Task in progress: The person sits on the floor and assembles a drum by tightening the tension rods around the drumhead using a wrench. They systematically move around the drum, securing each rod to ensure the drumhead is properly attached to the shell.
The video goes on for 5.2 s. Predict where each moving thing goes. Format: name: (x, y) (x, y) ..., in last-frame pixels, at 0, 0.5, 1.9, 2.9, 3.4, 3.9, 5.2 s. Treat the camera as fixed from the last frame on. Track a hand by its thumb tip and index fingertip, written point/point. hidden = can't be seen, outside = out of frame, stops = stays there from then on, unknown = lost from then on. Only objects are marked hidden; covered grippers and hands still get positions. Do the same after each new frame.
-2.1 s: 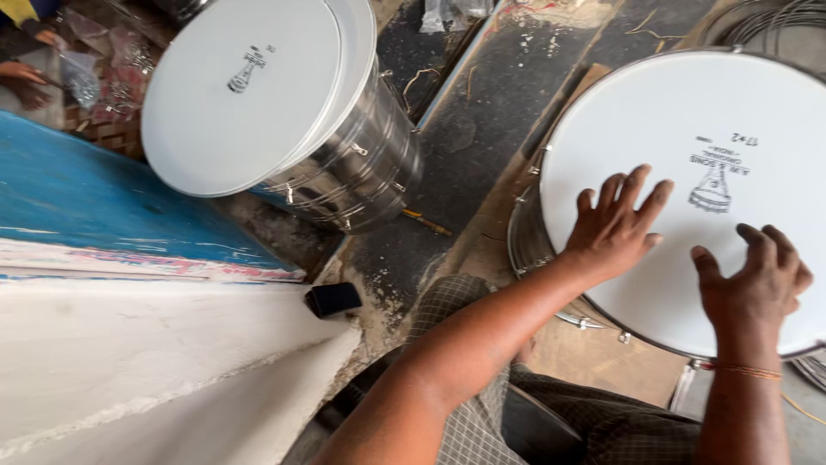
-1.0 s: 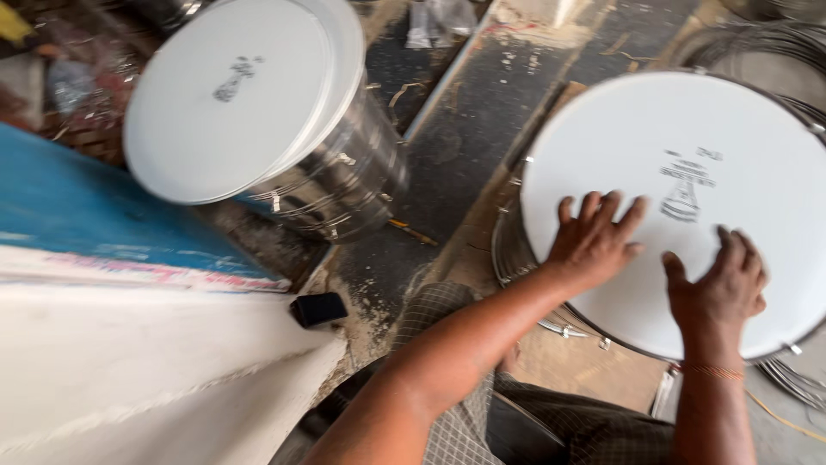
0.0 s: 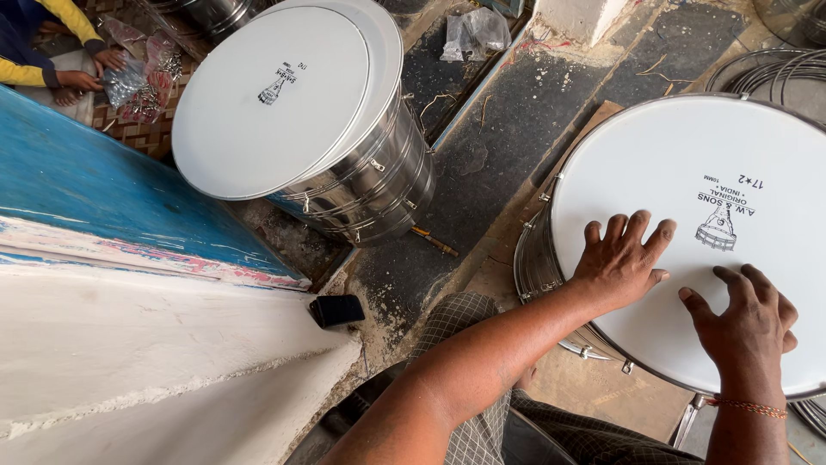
clear plastic bag of tension rods: (125, 84) (125, 84) (125, 84) hidden hidden hidden (92, 24)
left hand: (659, 279)/(671, 226) (659, 279)/(674, 223) (668, 278)/(675, 238) (662, 275)/(663, 236) (668, 271)/(669, 247) (644, 278)/(667, 225) (76, 39)/(93, 73)
right hand: (679, 299)/(722, 277) (680, 299)/(721, 277) (716, 291)/(750, 280) (694, 291)/(728, 275) (713, 288)/(756, 280) (679, 291)/(717, 270) (684, 274)/(711, 256)

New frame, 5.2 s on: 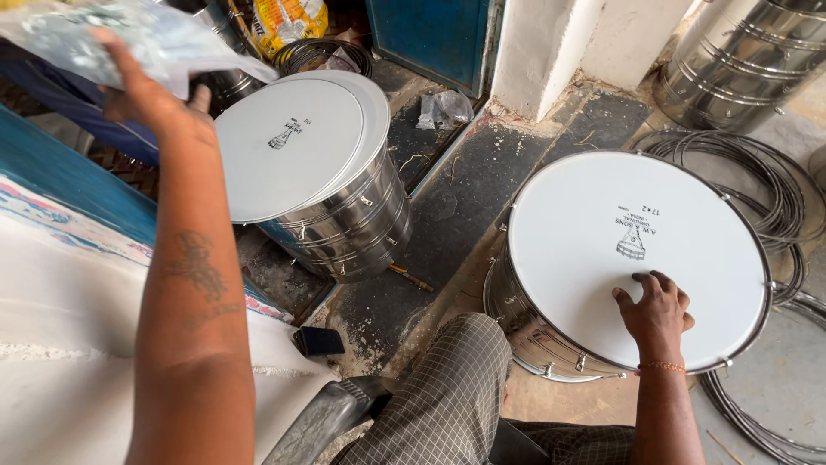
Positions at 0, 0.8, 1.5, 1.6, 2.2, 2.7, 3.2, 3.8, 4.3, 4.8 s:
clear plastic bag of tension rods: (136, 41) (333, 232) (385, 319) (378, 315) (364, 309) (372, 305) (372, 305) (372, 305) (362, 300) (357, 303)
left hand: (114, 52)/(112, 82) (304, 282)/(312, 257) (350, 317)/(356, 314) (356, 292)/(361, 294) (356, 339)/(361, 329) (480, 446)/(484, 429) outside (404, 251)/(392, 246) (363, 310)/(361, 300) (369, 312)/(369, 296)
right hand: (615, 291)/(636, 277) (426, 221)/(403, 213) (408, 346)/(413, 327) (404, 367)/(400, 353) (437, 370)/(433, 373) (433, 380)/(435, 385) (444, 352)/(444, 350) (466, 379)/(468, 375) (463, 392)/(456, 373) (467, 388)/(459, 375)

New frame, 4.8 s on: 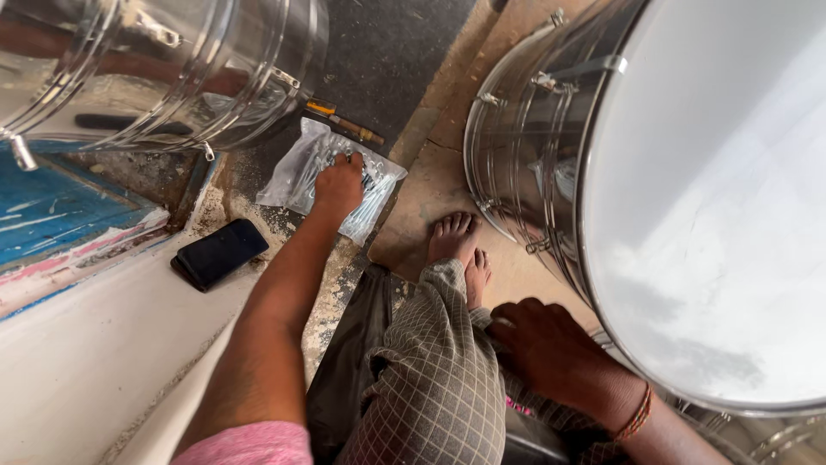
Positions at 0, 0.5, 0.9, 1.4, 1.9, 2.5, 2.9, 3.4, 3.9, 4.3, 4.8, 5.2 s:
clear plastic bag of tension rods: (336, 181) (335, 184) (338, 188) (351, 220) (394, 242) stops
hooked metal tension rod: hidden hidden hidden hidden hidden outside (745, 224) (787, 227) (816, 220) (791, 222) (811, 242) (814, 246)
left hand: (356, 184)/(353, 161) (349, 172)/(352, 153) (341, 160)/(349, 156) (339, 153)/(327, 146) (334, 148)/(337, 132) (777, 168)/(768, 165) (775, 160)/(757, 151) (755, 180)/(784, 142) outside/(818, 240) (818, 232)/(787, 230) outside/(803, 264) outside/(816, 273)
right hand: (500, 360)/(487, 332) (497, 360)/(490, 326) (491, 363)/(482, 328) (489, 358)/(486, 336) (496, 380)/(490, 342) outside (819, 239)/(810, 233) (781, 266)/(785, 262) (737, 291)/(789, 258) (772, 313)/(789, 297) (754, 302)/(762, 278) (721, 289)/(760, 289)

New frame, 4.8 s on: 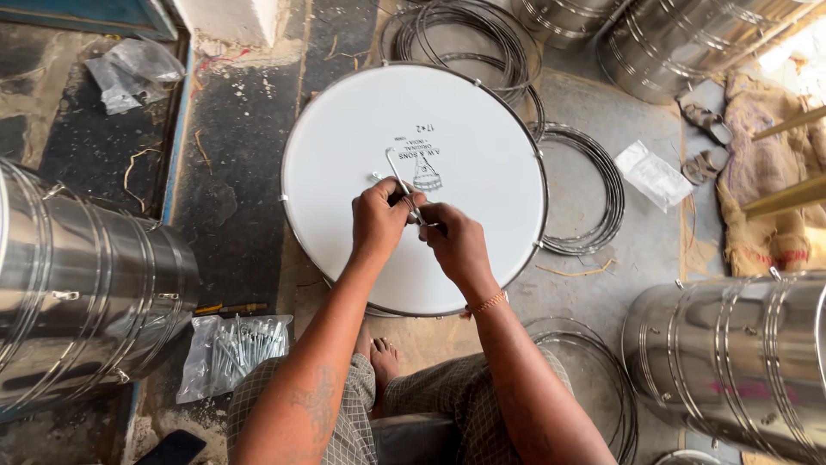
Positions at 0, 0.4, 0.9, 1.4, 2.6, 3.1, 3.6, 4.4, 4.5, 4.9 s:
hooked metal tension rod: (405, 187) (406, 188) (347, 177) (385, 193) hidden (518, 182) (495, 249) (467, 240) (471, 238) (477, 231)
left hand: (423, 194)/(415, 198) (424, 198)/(415, 198) (374, 199)/(362, 198) unknown
right hand: (428, 229)/(421, 215) (409, 235)/(426, 221) (382, 230)/(382, 219) (368, 237)/(376, 221) (513, 277)/(509, 288) (509, 192)/(508, 195) (487, 252)/(496, 249) (463, 252)/(471, 246) (467, 259)/(475, 252) (454, 274)/(457, 269)

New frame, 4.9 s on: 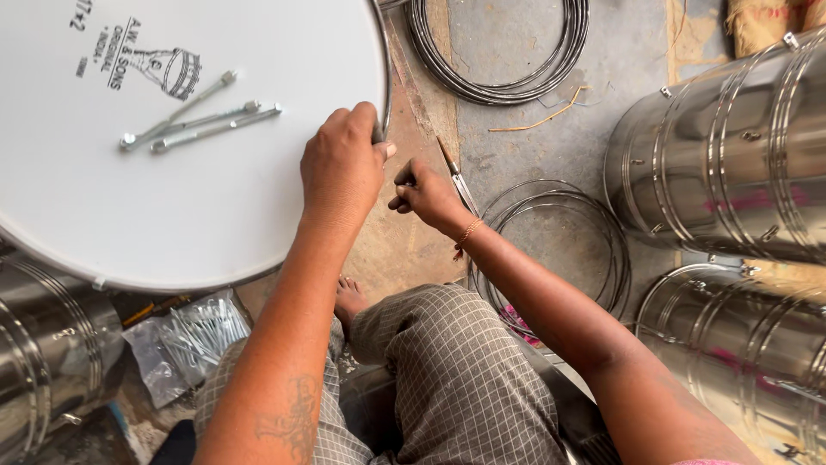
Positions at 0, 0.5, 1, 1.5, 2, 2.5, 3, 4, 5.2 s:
hooked metal tension rod: (382, 145) (382, 171) (386, 159) (393, 163) hidden hidden hidden hidden hidden
hooked metal tension rod: (178, 111) (178, 111) (178, 111) (178, 111) (178, 111) (178, 111) (178, 111) (178, 111) (177, 169)
left hand: (392, 147)/(367, 138) (392, 154)/(366, 149) (392, 151)/(366, 143) (391, 149)/(364, 140) (391, 150)/(364, 138) (389, 149)/(363, 139) (386, 150)/(363, 142) (375, 149)/(367, 141) (31, 146)/outside
right hand: (397, 190)/(399, 182) (376, 184)/(388, 168) (377, 177)/(388, 156) (376, 177)/(384, 153) (411, 144)/(411, 121) (399, 173)/(406, 144) (381, 180)/(389, 164) (383, 180)/(386, 167) (268, 114)/(256, 108)

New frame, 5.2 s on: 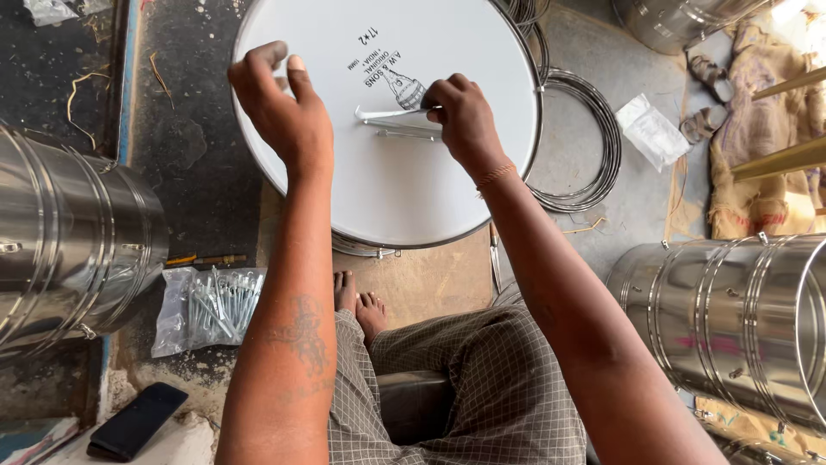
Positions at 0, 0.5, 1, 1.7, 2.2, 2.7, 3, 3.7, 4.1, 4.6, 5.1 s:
steel drum with white 17x2 head and rim hoop: (387, 110) (387, 110) (387, 110) (387, 110) (387, 110) (387, 110) (387, 110) (384, 94) (386, 58) stops
hooked metal tension rod: (395, 112) (412, 118) (381, 100) (399, 110) (395, 109) (415, 111) (532, 134) (553, 57) (514, 165) (478, 179) (459, 179)
left hand: (297, 59)/(282, 51) (436, 119)/(424, 124) (414, 98)/(407, 105) (431, 108)/(414, 117) (430, 108)/(413, 118) (428, 112)/(410, 119) (232, 94)/(198, 82) (276, 178)/(261, 183) (426, 132)/(419, 125) (517, 294)/(520, 280) (498, 195)/(496, 186)
right hand: (431, 111)/(428, 103) (427, 164)/(443, 141) (439, 148)/(442, 118) (411, 159)/(426, 145) (410, 162)/(422, 150) (427, 154)/(425, 143) (507, 165)/(518, 169) (532, 84)/(544, 79) (499, 172)/(506, 174) (476, 185)/(486, 179) (460, 191)/(467, 177)

